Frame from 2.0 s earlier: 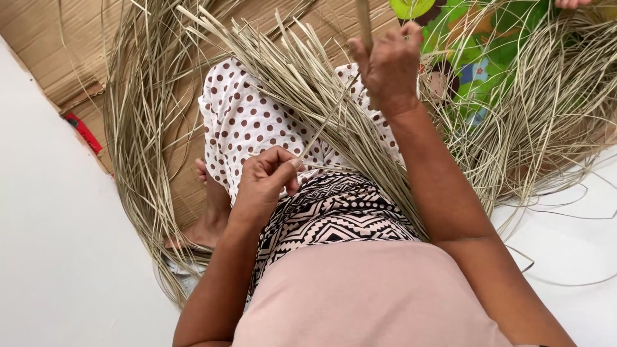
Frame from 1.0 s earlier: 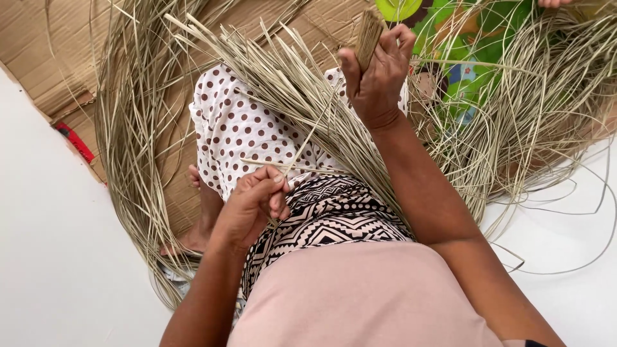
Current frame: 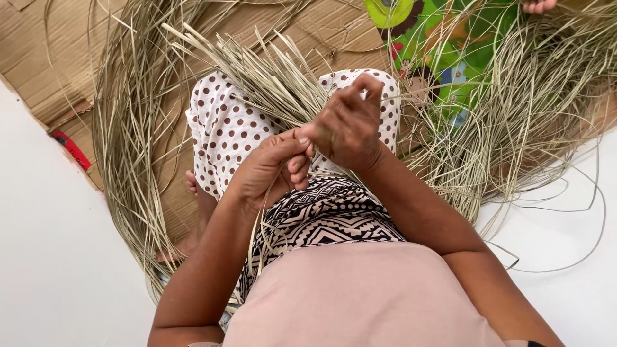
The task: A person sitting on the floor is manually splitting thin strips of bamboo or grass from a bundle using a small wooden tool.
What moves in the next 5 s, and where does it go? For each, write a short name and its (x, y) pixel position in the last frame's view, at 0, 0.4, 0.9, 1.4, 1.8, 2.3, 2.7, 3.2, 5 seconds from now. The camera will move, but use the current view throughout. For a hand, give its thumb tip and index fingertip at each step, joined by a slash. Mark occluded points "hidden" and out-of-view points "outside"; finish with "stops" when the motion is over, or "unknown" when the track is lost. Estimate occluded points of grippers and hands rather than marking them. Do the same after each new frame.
flat wooden scraping tool: (354, 97) (383, 52) (313, 91) (325, 93) (353, 74) (350, 78) (337, 44) (426, 19) hidden
single thin grass strip: (308, 143) (319, 127) (314, 133) (326, 130) (331, 119) (332, 126) (317, 120) (295, 133) (48, 201)
left hand: (305, 139)/(308, 148) (303, 145)/(309, 144) (307, 141)/(310, 136) (317, 134)/(322, 136) (321, 135)/(327, 141) (316, 138)/(320, 138) (298, 151)/(300, 157) (255, 163)/(255, 165) outside
right hand: (307, 125)/(323, 119) (358, 54)/(357, 78) (302, 105)/(325, 123) (315, 100)/(343, 118) (328, 91)/(329, 107) (331, 87)/(337, 102) (322, 62)/(339, 79) (413, 19)/(415, 44) unknown

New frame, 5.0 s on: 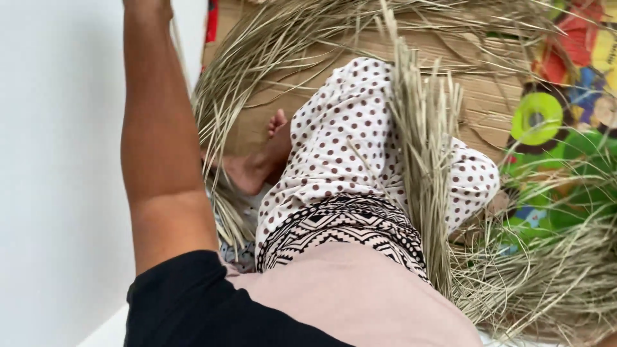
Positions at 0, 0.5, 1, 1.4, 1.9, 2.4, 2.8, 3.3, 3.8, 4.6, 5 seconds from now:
flat wooden scraping tool: hidden hidden hidden (501, 160) (464, 156) (427, 151) (409, 150) (399, 174) (393, 172) (502, 162) (602, 240)
bundle of dried grass strips: (426, 159) (426, 159) (426, 159) (426, 159) (436, 151) (435, 129) (407, 126) (389, 147) (386, 146) (402, 162) (400, 163)
single thin grass strip: (180, 53) (165, 121) hidden hidden hidden hidden hidden hidden hidden hidden hidden
single thin grass strip: hidden hidden hidden hidden hidden hidden hidden hidden (434, 145) (498, 145) (567, 230)
left hand: outside/(152, 1) (148, 127)/(157, 124) (162, 169)/(165, 174) (279, 118)/(276, 123) (366, 142)/(375, 137) (373, 136)/(368, 136) (368, 115)/(369, 110) (328, 53)/(324, 40) (399, 92)/(408, 77) (408, 141)/(403, 136) (407, 141)/(401, 135)

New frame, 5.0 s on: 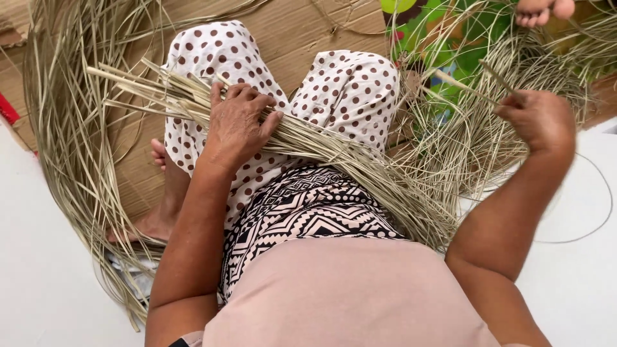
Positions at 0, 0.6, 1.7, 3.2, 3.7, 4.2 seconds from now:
flat wooden scraping tool: (503, 85) (425, 62) (337, 60) (349, 57) hidden hidden
bundle of dried grass strips: (289, 135) (338, 125) stops
single thin grass strip: (472, 92) (371, 69) (311, 99) (299, 68) (306, 85) (312, 101)
left hand: (278, 112)/(272, 106) (331, 91)/(335, 61) (302, 89)/(307, 85) (318, 67)/(331, 59) unknown
right hand: (500, 109)/(502, 108) (382, 96)/(374, 107) (311, 88)/(301, 93) (335, 96)/(326, 93) (476, 51)/(471, 52) unknown

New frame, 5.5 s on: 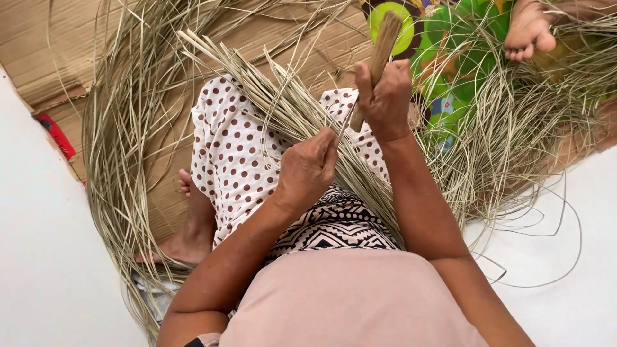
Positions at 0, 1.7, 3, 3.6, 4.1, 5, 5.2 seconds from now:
flat wooden scraping tool: (376, 69) (362, 80) hidden (300, 126) (324, 149) (382, 123) (345, 134)
single thin grass strip: (347, 120) (323, 119) (320, 141) (309, 136) (314, 141) (303, 121) (308, 118)
left hand: (333, 143)/(333, 148) (308, 146)/(326, 139) (289, 141)/(301, 142) (302, 143)/(311, 152) (301, 150)/(311, 161) (283, 144)/(289, 145) (292, 134)/(294, 133)
right hand: (355, 67)/(361, 90) (332, 79)/(319, 87) (381, 52)/(368, 67) (310, 140)/(313, 154) (326, 133)/(330, 154) (392, 127)/(391, 133) (358, 140)/(348, 144)

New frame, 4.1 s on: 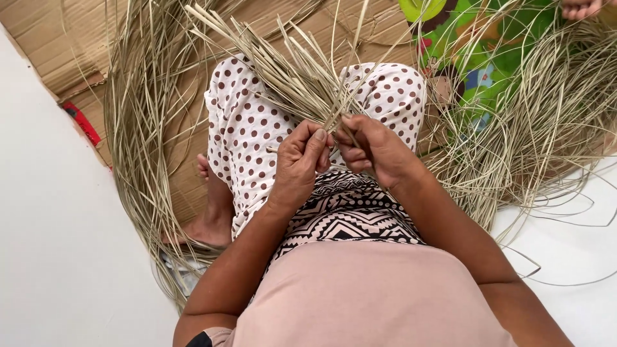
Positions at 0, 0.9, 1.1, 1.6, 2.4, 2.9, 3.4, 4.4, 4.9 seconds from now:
flat wooden scraping tool: (345, 129) (412, 99) (370, 112) (351, 109) (359, 114) (352, 119) (353, 116) (379, 125) (411, 90)
single thin grass strip: (335, 120) (323, 99) (329, 95) (331, 95) (327, 92) (322, 92) (326, 94) (343, 126) (328, 107)
left hand: (320, 130)/(331, 143) (301, 124)/(308, 125) (311, 114)/(314, 112) (314, 112)/(313, 110) (313, 112)/(309, 110) (310, 111)/(305, 108) (316, 113)/(315, 111) (307, 140)/(308, 141) (295, 129)/(296, 125)
right hand: (348, 112)/(352, 135) (425, 104)/(422, 109) (384, 119)/(373, 123) (355, 118)/(359, 124) (369, 131)/(366, 132) (363, 137)/(362, 135) (362, 132)/(360, 131) (388, 104)/(388, 129) (423, 98)/(422, 111)

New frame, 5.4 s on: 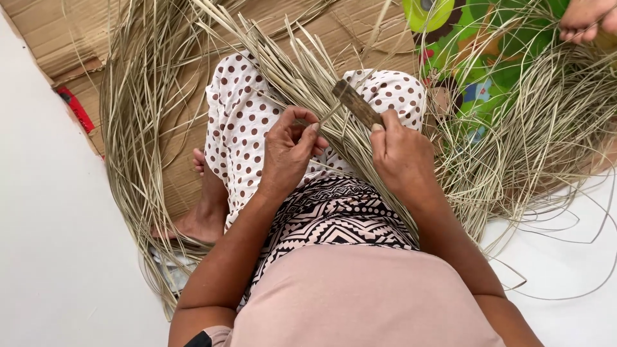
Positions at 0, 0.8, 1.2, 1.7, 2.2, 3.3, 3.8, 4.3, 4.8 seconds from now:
flat wooden scraping tool: (366, 114) (372, 123) (344, 131) (328, 137) (391, 129) (380, 127) (349, 155) (358, 122) (348, 139)
single thin grass strip: (331, 113) (329, 142) (309, 139) (320, 135) (321, 138) (317, 132) (336, 140) (313, 139) (329, 137)
left hand: (317, 125)/(317, 122) (285, 167)/(287, 173) (245, 174)/(243, 163) (315, 139)/(320, 145) (247, 159)/(253, 156) (279, 144)/(280, 137) (330, 144)/(334, 152) (276, 153)/(283, 141) (310, 147)/(316, 152)
right hand: (378, 124)/(375, 130) (375, 107)/(383, 137) (340, 122)/(348, 144) (327, 131)/(332, 150) (398, 114)/(396, 142) (383, 116)/(378, 144) (346, 129)/(344, 153) (358, 122)/(356, 140) (348, 126)/(348, 148)

